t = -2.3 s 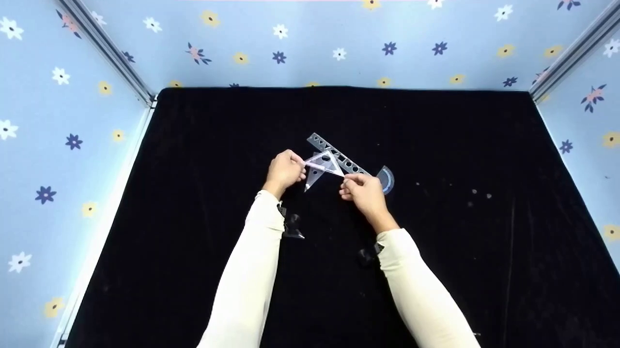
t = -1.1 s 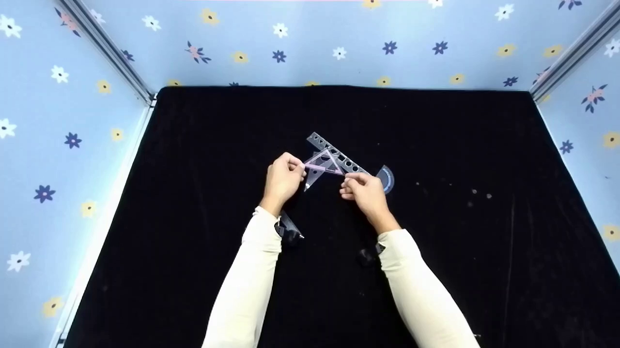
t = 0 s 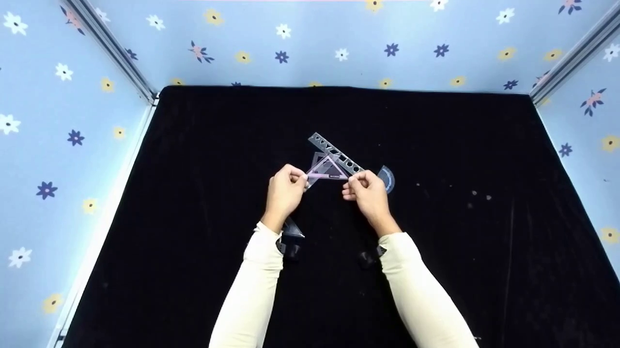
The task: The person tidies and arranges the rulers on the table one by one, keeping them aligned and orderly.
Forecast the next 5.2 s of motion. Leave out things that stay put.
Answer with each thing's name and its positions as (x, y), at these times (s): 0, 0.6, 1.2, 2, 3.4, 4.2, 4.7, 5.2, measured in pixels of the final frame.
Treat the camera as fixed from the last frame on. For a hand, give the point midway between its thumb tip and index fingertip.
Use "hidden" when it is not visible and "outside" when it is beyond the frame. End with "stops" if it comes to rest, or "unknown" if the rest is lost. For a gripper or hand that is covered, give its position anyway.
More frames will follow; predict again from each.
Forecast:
clear pink isosceles set square: (327, 170) (329, 174) (330, 176) (327, 179) (334, 191) (340, 199) (340, 203) (340, 208)
left hand: (298, 172) (299, 177) (300, 180) (298, 183) (304, 191) (308, 199) (309, 204) (310, 209)
right hand: (343, 175) (345, 179) (346, 182) (344, 182) (353, 197) (357, 207) (356, 209) (354, 211)

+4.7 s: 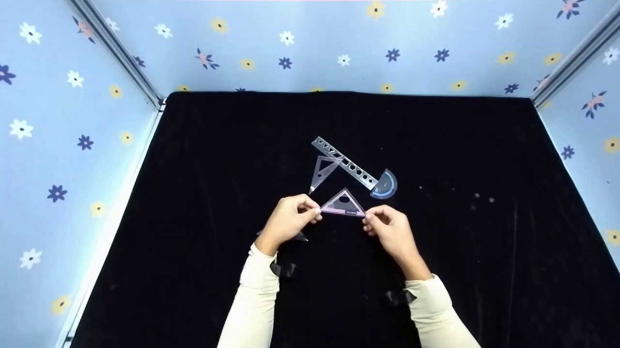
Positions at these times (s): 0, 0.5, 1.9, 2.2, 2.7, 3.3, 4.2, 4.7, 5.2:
clear pink isosceles set square: (343, 205) (344, 210) (340, 220) (339, 222) (337, 227) (336, 228) (334, 229) (334, 231) (334, 234)
left hand: (312, 207) (313, 211) (310, 218) (310, 221) (308, 226) (307, 226) (300, 227) (302, 234) (303, 236)
right hand: (359, 211) (357, 214) (351, 227) (352, 229) (350, 232) (349, 233) (349, 232) (349, 234) (350, 238)

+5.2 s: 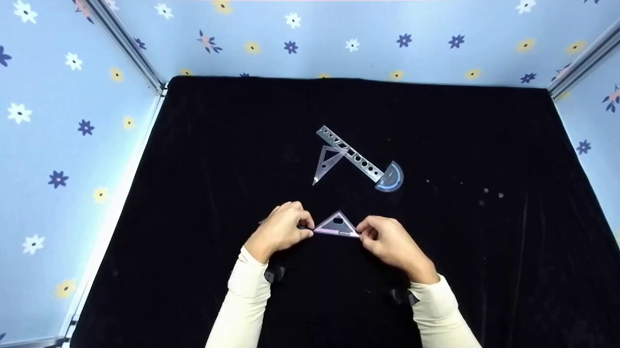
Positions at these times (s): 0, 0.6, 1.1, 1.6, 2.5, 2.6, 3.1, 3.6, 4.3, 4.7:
left hand: (305, 228) (305, 228) (307, 226) (308, 227) (309, 222) (309, 217) (304, 209) (305, 205) (305, 191) (304, 186)

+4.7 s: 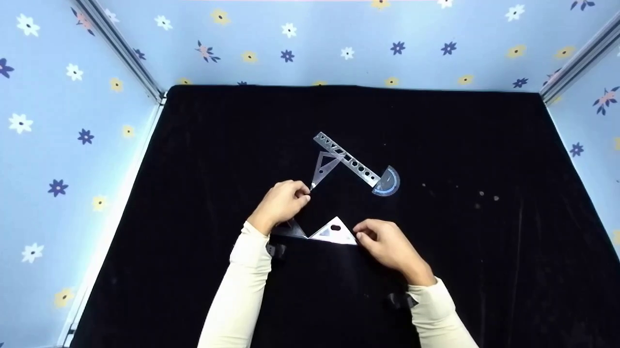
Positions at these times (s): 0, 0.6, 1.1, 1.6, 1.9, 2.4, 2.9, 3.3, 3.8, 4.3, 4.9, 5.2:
right hand: (348, 229) (348, 227) (346, 214) (345, 182) (344, 166) (342, 156) (339, 157) (342, 158) stops

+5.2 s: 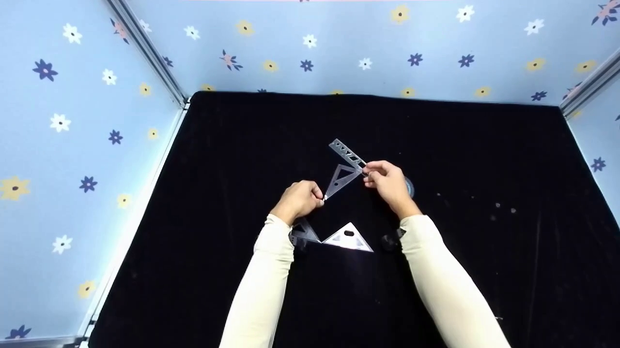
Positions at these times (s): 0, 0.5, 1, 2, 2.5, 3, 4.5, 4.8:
clear purple narrow set square: (341, 178) (341, 178) (341, 178) (344, 178) (346, 180) (349, 180) (361, 192) (364, 194)
left hand: (315, 197) (315, 197) (315, 197) (316, 195) (317, 194) (317, 194) (324, 199) (328, 201)
right hand: (360, 166) (361, 166) (361, 166) (362, 168) (364, 169) (366, 173) (378, 187) (382, 190)

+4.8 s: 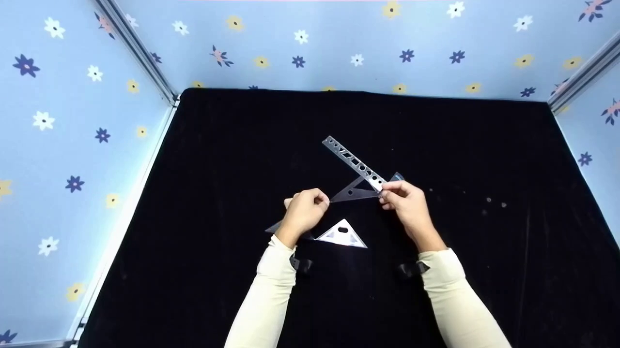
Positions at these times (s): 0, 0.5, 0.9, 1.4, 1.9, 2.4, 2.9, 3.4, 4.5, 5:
clear purple narrow set square: (357, 190) (362, 194) (369, 200) (376, 205) (386, 209) (394, 216) (398, 221) (404, 225) (405, 242) (405, 241)
left hand: (321, 198) (326, 200) (330, 202) (336, 205) (345, 209) (352, 215) (356, 219) (362, 224) (364, 231) (363, 233)
right hand: (376, 186) (381, 191) (387, 198) (393, 204) (401, 209) (409, 216) (412, 219) (418, 224) (418, 231) (416, 229)

